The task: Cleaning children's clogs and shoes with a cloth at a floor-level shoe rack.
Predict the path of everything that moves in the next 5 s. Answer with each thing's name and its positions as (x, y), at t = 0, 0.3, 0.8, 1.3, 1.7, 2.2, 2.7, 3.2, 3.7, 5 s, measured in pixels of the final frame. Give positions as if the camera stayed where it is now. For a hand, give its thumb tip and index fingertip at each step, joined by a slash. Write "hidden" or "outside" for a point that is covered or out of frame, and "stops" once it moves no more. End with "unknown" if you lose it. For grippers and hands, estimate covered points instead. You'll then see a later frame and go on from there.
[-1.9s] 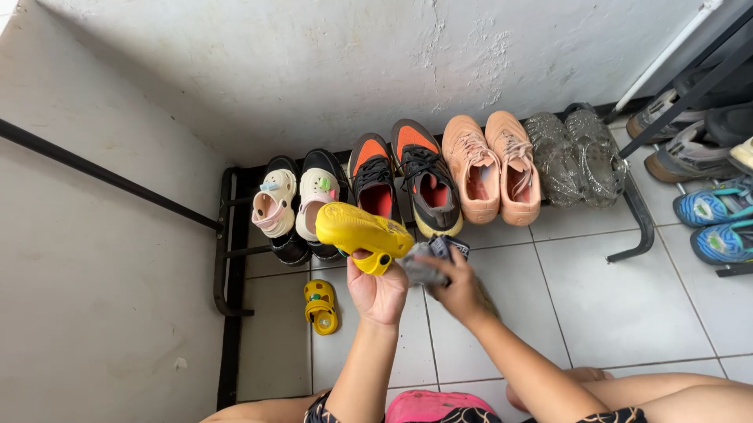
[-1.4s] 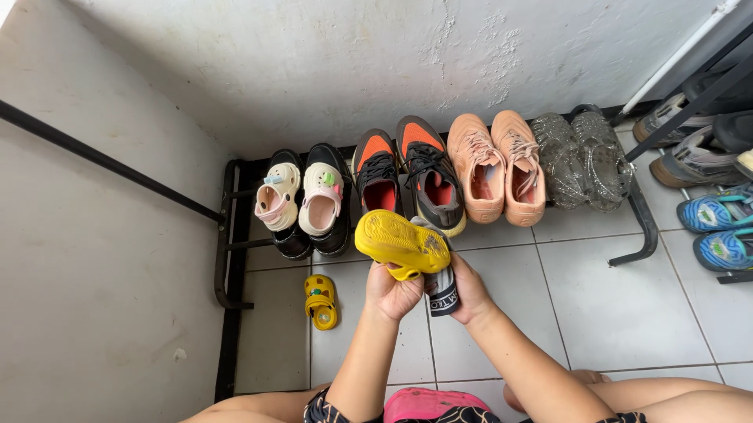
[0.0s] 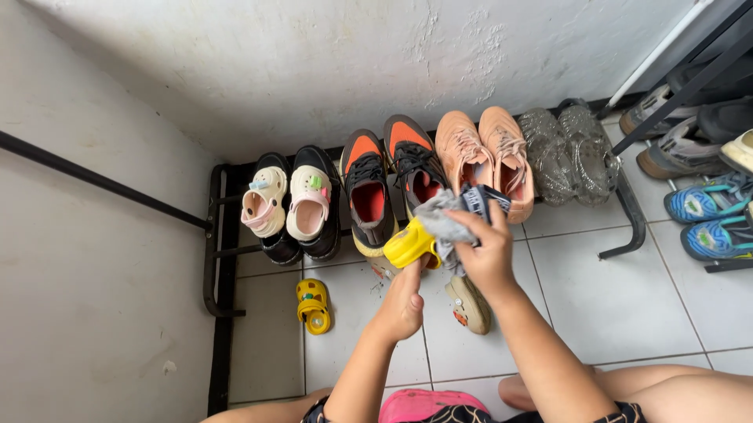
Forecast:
yellow child's clog: (414, 243) (419, 232) (418, 233) (414, 244) (409, 243) (412, 225) (390, 208) (412, 212) (402, 209) (401, 211)
grey cloth with navy lettered band: (454, 220) (482, 211) (497, 211) (471, 211) (467, 211) (484, 209) (433, 249) (444, 242) (455, 188) (451, 216)
left hand: (418, 295)/(426, 246) (433, 299)/(429, 245) (420, 305)/(417, 245) (403, 299)/(420, 248) (376, 287)/(414, 235) (344, 263)/(407, 223) (305, 250)/(372, 214) (334, 243)/(392, 221) (333, 243)/(392, 218) (354, 247)/(405, 217)
right hand: (457, 235)/(448, 209) (478, 238)/(473, 207) (491, 230)/(480, 203) (474, 235)/(453, 216) (469, 236)/(449, 210) (475, 237)/(459, 207) (435, 275)/(415, 249) (432, 261)/(431, 235) (447, 217)/(443, 182) (452, 248)/(432, 227)

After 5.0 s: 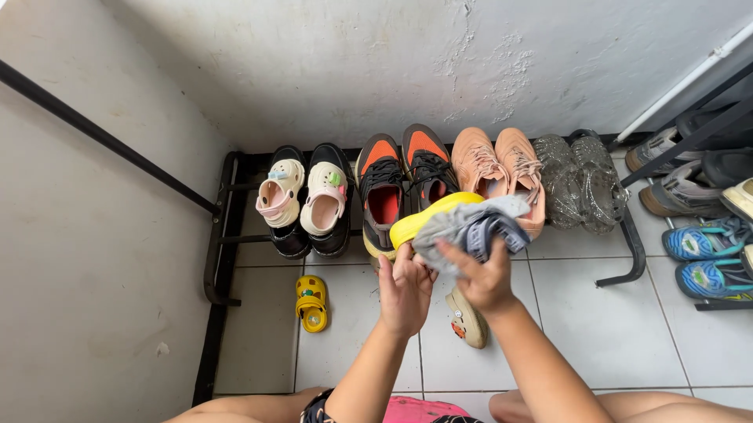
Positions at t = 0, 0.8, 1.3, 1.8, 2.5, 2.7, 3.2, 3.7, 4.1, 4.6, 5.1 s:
yellow child's clog: (424, 220) (441, 220) (387, 226) (457, 285) (450, 155) (462, 149) (386, 183) (389, 181) (382, 186) (395, 196) (395, 190)
grey cloth with navy lettered band: (471, 230) (536, 210) (429, 275) (416, 252) (646, 238) (653, 243) (636, 234) (629, 234) (624, 234) (623, 236) (615, 236)
left hand: (374, 250)/(425, 227) (413, 251)/(414, 225) (357, 244)/(370, 224) (429, 263)/(461, 258) (425, 181)/(434, 169) (436, 177)/(445, 163) (366, 197)/(379, 185) (368, 207)/(369, 202) (365, 196)/(370, 177) (381, 200)/(380, 172) (382, 195)/(393, 176)
right hand: (468, 262)/(452, 240) (532, 231)/(534, 197) (427, 294)/(418, 265) (460, 259)/(464, 235) (663, 245)/(683, 222) (673, 251)/(694, 227) (653, 242)/(669, 220) (645, 240)/(659, 220) (640, 242)/(657, 219) (638, 243)/(655, 221) (634, 242)/(646, 222)

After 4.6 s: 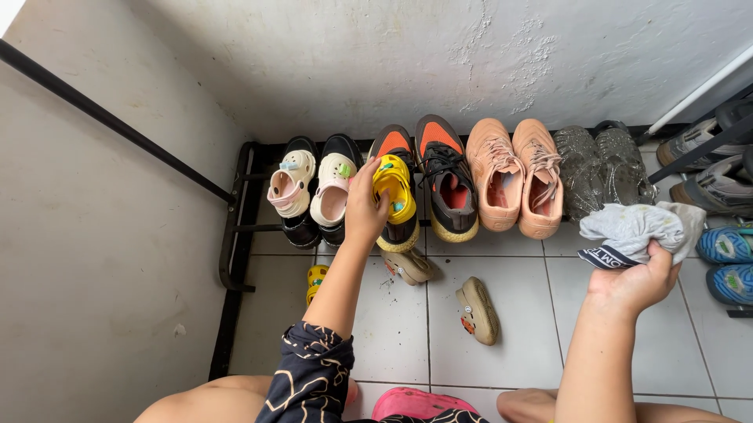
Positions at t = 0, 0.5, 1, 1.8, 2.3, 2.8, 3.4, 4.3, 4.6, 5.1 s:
yellow child's clog: (316, 284) (316, 284) (316, 284) (325, 279) (325, 281) (413, 253) (429, 224) (409, 217) (403, 216) (429, 236)
grey cloth with navy lettered band: (639, 233) (629, 232) (632, 233) (508, 214) (502, 221) (530, 220) (474, 210) (453, 234) (495, 238) (498, 231)
left hand: (385, 191)/(383, 163) (387, 187)/(399, 167) (385, 191)/(396, 172) (324, 267)/(332, 274) (312, 284)/(323, 277) (394, 258)/(413, 255) (409, 261)/(435, 232) (385, 262)/(415, 228) (415, 266)/(421, 226) (464, 310)/(460, 253)
right hand: (655, 241)/(674, 217) (649, 239)/(664, 218) (647, 239)/(666, 216) (524, 221)/(532, 198) (516, 226)/(519, 201) (545, 227)/(554, 203) (453, 239)/(459, 206) (437, 268)/(432, 243) (496, 252)/(494, 220) (484, 258)/(476, 235)

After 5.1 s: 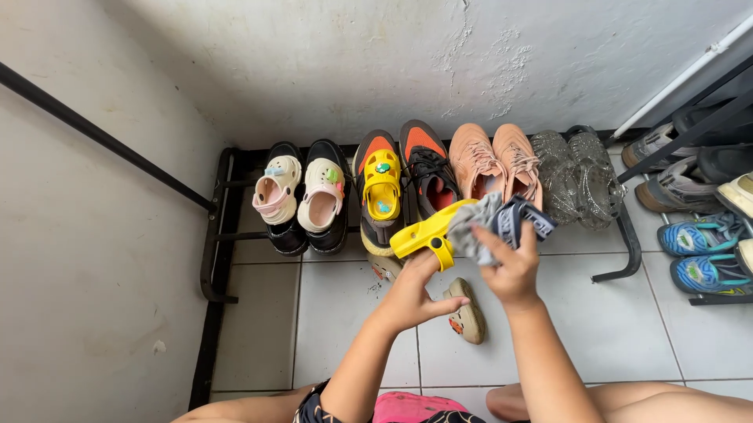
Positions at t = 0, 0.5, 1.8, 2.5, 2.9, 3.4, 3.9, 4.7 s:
yellow child's clog: (433, 231) (427, 219) (413, 210) (403, 213) (395, 206) (423, 188) (418, 218) (441, 197)
grey cloth with navy lettered band: (494, 226) (444, 248) (488, 222) (475, 237) (443, 239) (423, 224) (489, 233) (447, 232)
left hand: (465, 304)/(459, 248) (442, 287)/(447, 265) (380, 246)/(406, 224) (359, 238)/(394, 209) (380, 237)/(389, 210) (359, 240)/(408, 219) (410, 246)/(416, 226) (392, 265)/(420, 233)
right hand: (481, 253)/(474, 230) (427, 290)/(412, 266) (482, 247)/(478, 216) (475, 252)/(471, 223) (425, 260)/(428, 230) (423, 258)/(411, 225) (467, 252)/(465, 231) (436, 270)/(419, 245)

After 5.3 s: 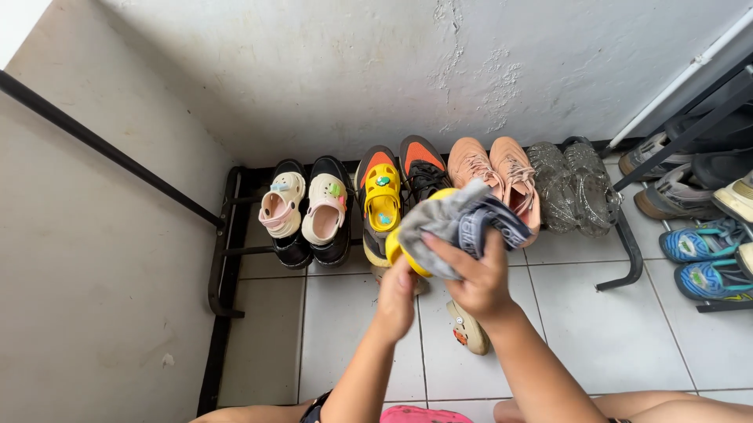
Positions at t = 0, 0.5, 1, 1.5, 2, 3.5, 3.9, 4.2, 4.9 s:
yellow child's clog: (412, 235) (421, 219) (410, 218) (434, 247) (444, 249) (431, 219) (449, 200) (420, 206) (391, 213)
grey cloth with navy lettered band: (459, 228) (487, 219) (452, 247) (474, 240) (487, 243) (468, 243) (466, 232) (479, 250) (455, 253)
left hand: (399, 267)/(421, 231) (381, 243)/(411, 217) (393, 239)/(406, 227) (420, 268)/(435, 264) (430, 261)/(423, 242) (420, 251)/(430, 229) (422, 257)/(438, 233) (405, 245)/(405, 214) (369, 237)/(384, 220)
right hand: (441, 260)/(430, 240) (489, 239)/(492, 207) (434, 262)/(448, 236) (453, 249)/(466, 237) (460, 251)/(477, 239) (448, 266)/(461, 242) (443, 267)/(443, 242) (472, 267)/(478, 244) (449, 270)/(454, 251)

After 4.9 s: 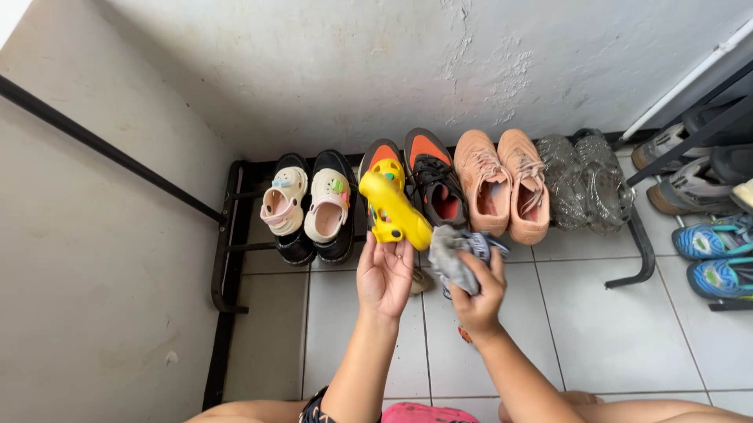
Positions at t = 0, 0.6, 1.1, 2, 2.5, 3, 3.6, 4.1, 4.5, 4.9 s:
yellow child's clog: (394, 211) (400, 271) (400, 298) (391, 280) (388, 305) (421, 286) (444, 274) (413, 230) (410, 207) (415, 206)
grey cloth with navy lettered band: (461, 255) (443, 251) (418, 242) (439, 269) (436, 261) (570, 230) (460, 250) (444, 226) (468, 268) (427, 275)
left hand: (371, 236)/(387, 219) (402, 244)/(420, 239) (411, 240)/(435, 235) (399, 247)/(419, 245) (407, 262)/(423, 263) (406, 257)/(410, 263) (433, 276)/(442, 256) (416, 268)/(423, 228) (358, 248)/(376, 213) (381, 249)/(389, 222)
right hand: (454, 272)/(460, 252) (455, 281)/(446, 257) (411, 290)/(404, 255) (449, 318)/(434, 293) (451, 292)/(438, 262) (602, 227)/(591, 201) (465, 245)/(470, 222) (446, 272)/(448, 246) (495, 263)/(481, 244) (424, 293)/(425, 275)

